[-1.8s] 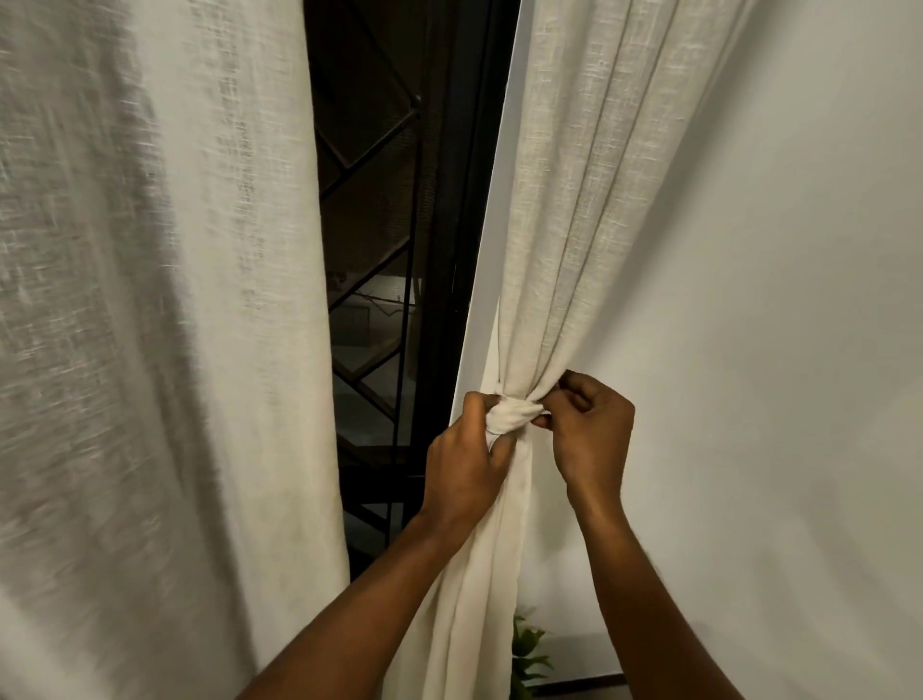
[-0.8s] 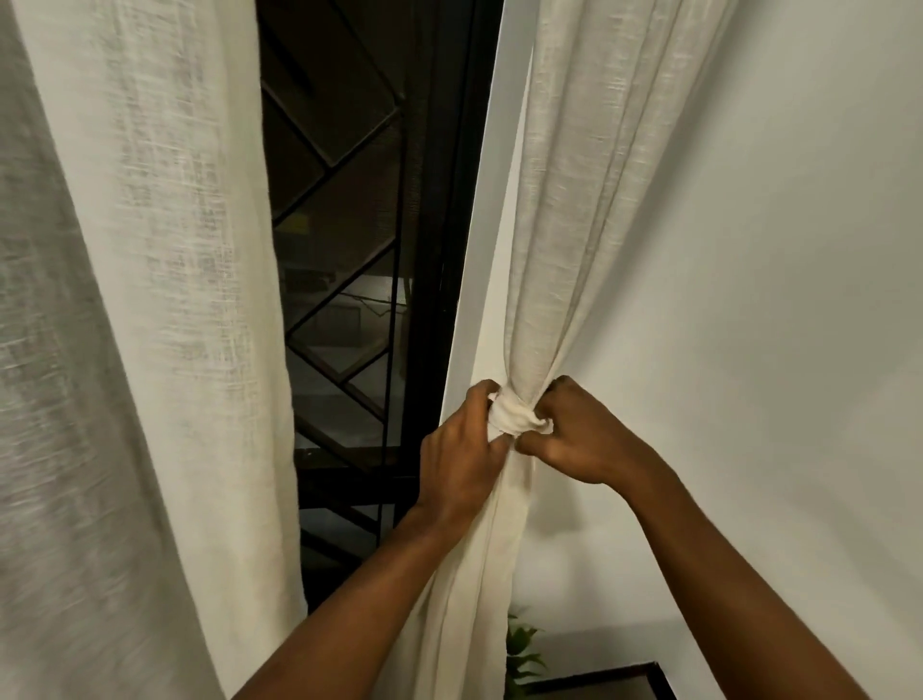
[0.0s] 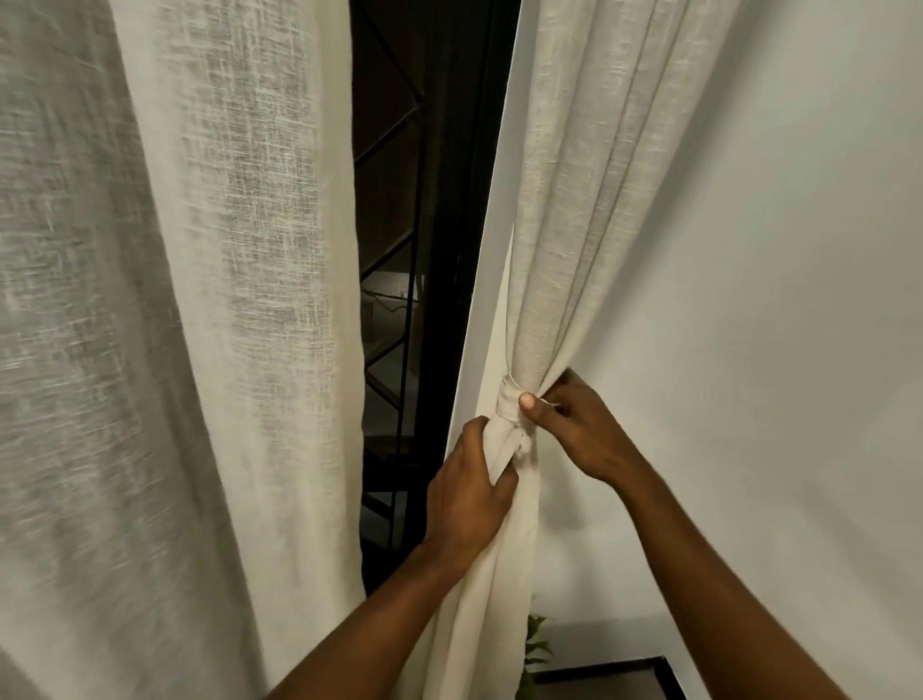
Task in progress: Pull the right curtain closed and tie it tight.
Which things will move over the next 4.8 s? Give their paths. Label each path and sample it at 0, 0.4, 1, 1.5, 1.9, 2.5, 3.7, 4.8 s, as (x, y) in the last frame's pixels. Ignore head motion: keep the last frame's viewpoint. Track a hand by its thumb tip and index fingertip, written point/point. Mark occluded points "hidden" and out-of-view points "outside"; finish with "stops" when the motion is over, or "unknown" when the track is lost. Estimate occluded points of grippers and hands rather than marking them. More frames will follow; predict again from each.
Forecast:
off-white linen curtain: (519, 390) (528, 398) (537, 418) (558, 465) (567, 512) (564, 551) (573, 576) (563, 587)
left hand: (519, 463)/(491, 420) (542, 521)/(507, 435) (496, 504)/(486, 451) (538, 563)/(520, 530) (545, 577)/(538, 558) (566, 608)/(544, 562) (567, 661)/(575, 635) (557, 667)/(563, 649)
right hand: (518, 389)/(517, 403) (533, 434)/(536, 414) (526, 490)/(520, 496) (549, 530)/(552, 531) (557, 552)/(551, 554) (563, 573)/(561, 568) (574, 612)/(571, 597) (574, 638)/(568, 650)

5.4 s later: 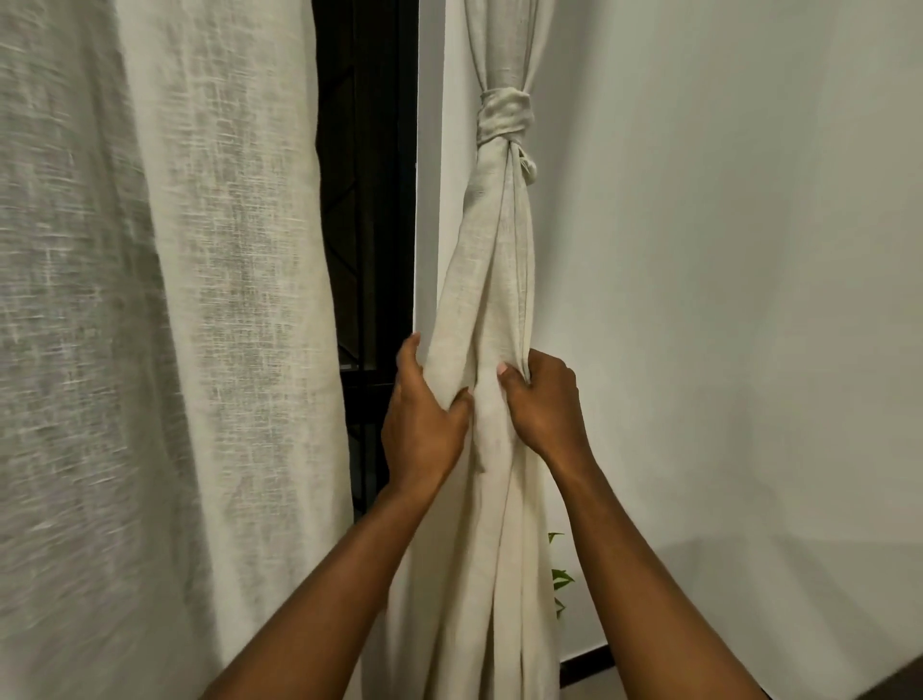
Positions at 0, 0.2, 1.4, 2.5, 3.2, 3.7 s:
off-white linen curtain: (490, 303) (487, 313) (496, 340) (502, 371) (499, 360) (512, 416)
left hand: (468, 390)/(421, 339) (396, 379)/(387, 360) (510, 429)/(499, 359) (499, 425)/(497, 414) (520, 514)/(497, 510) (534, 558)/(518, 563)
right hand: (504, 359)/(503, 374) (568, 363)/(568, 376) (457, 287)/(460, 264) (464, 312)/(475, 300) (478, 406)/(481, 406) (500, 470)/(496, 459)

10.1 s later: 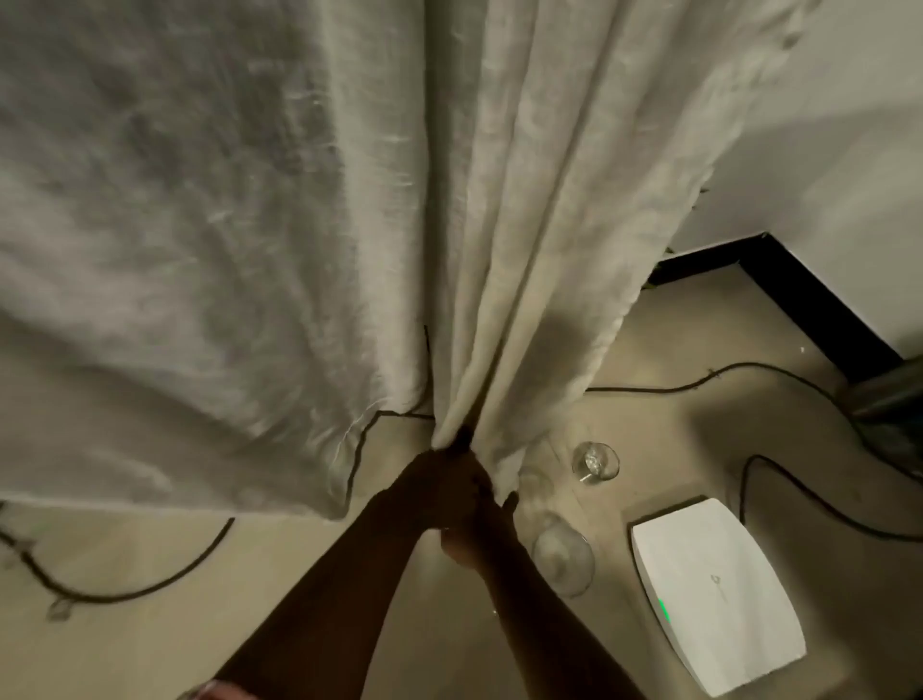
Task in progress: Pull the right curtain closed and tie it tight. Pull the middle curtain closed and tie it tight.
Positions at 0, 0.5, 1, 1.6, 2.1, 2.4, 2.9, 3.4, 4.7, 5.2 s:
off-white linen curtain: (562, 217) outside hidden hidden hidden hidden hidden hidden hidden hidden
left hand: (476, 490)/(487, 464) (363, 482)/(385, 410) (253, 470)/(279, 350) unknown

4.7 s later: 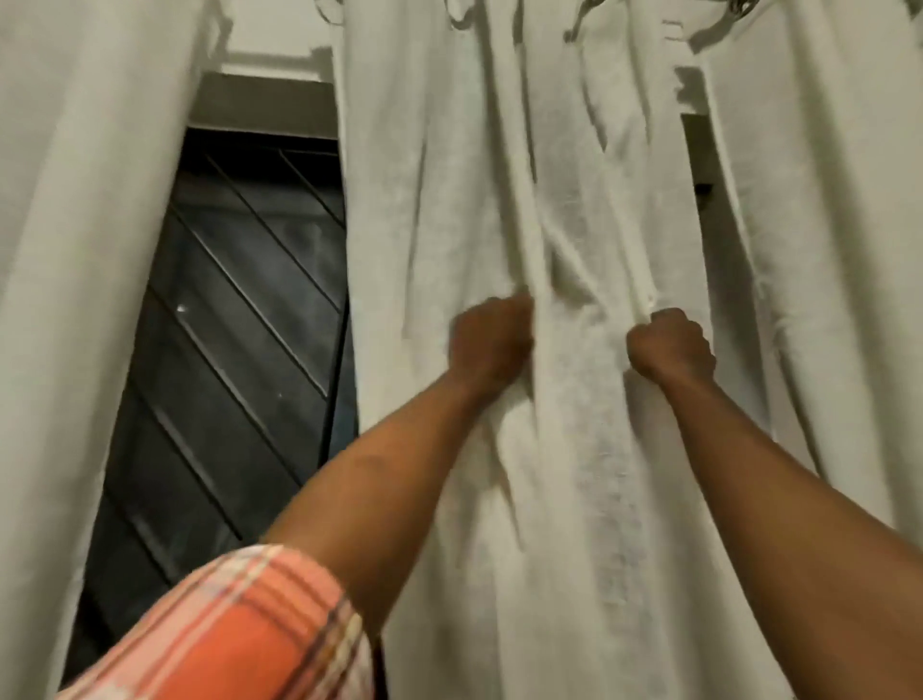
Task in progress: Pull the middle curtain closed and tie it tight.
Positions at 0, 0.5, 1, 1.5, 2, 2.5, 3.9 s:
off-white linen curtain: (541, 368) (437, 351) (221, 357) (345, 344) (359, 356) (381, 356) (335, 372)
left hand: (527, 311)/(527, 302) (344, 281)/(342, 296) (155, 260)/(159, 286) (290, 233)/(278, 194) (399, 240)/(406, 229) (322, 296)/(333, 214) (424, 378)/(425, 382)
right hand: (642, 337)/(651, 329) (540, 252)/(553, 248) (256, 240)/(255, 234) (377, 210)/(415, 206) (448, 257)/(478, 245) (515, 303)/(528, 301) (415, 282)/(433, 331)

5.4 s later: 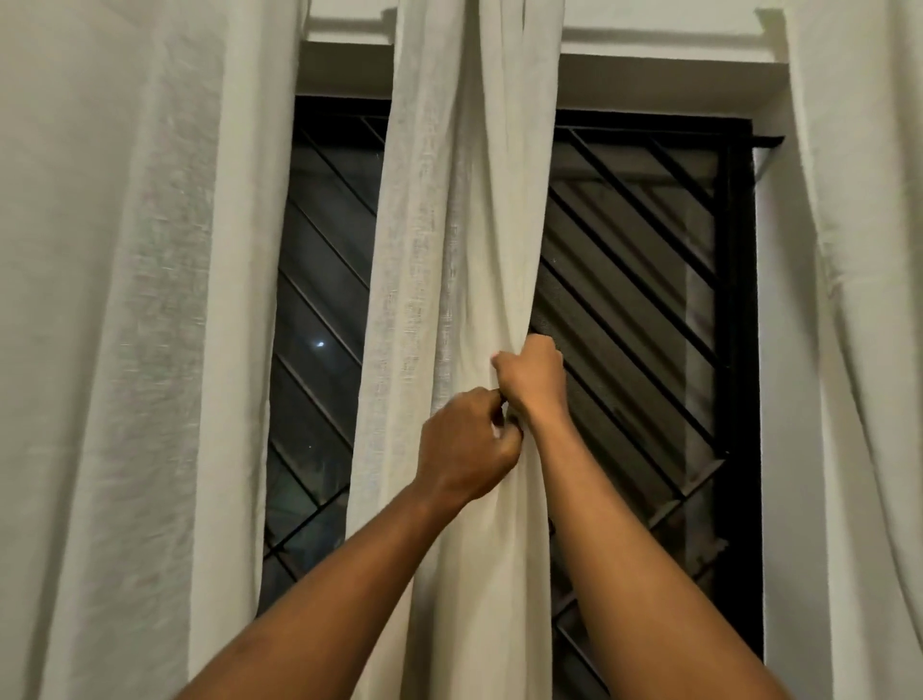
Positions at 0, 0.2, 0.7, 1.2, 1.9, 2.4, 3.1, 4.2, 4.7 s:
off-white linen curtain: (454, 354) (460, 357) (453, 365) (456, 369) (447, 334) (451, 289) (459, 286) (471, 416) (459, 459)
left hand: (515, 415)/(511, 416) (445, 384)/(394, 335) (356, 400)/(351, 399) (492, 421)/(467, 393) (511, 359)/(484, 284) (506, 265)/(483, 213) (506, 264)/(481, 251) (513, 446)/(496, 450) (494, 511)/(474, 506)
right hand: (496, 349)/(500, 353) (513, 357)/(514, 358) (549, 363)/(550, 360) (478, 352)/(485, 357) (472, 246)/(490, 180) (444, 170)/(464, 125) (452, 216)/(461, 211) (463, 370)/(467, 363) (461, 428)/(464, 414)

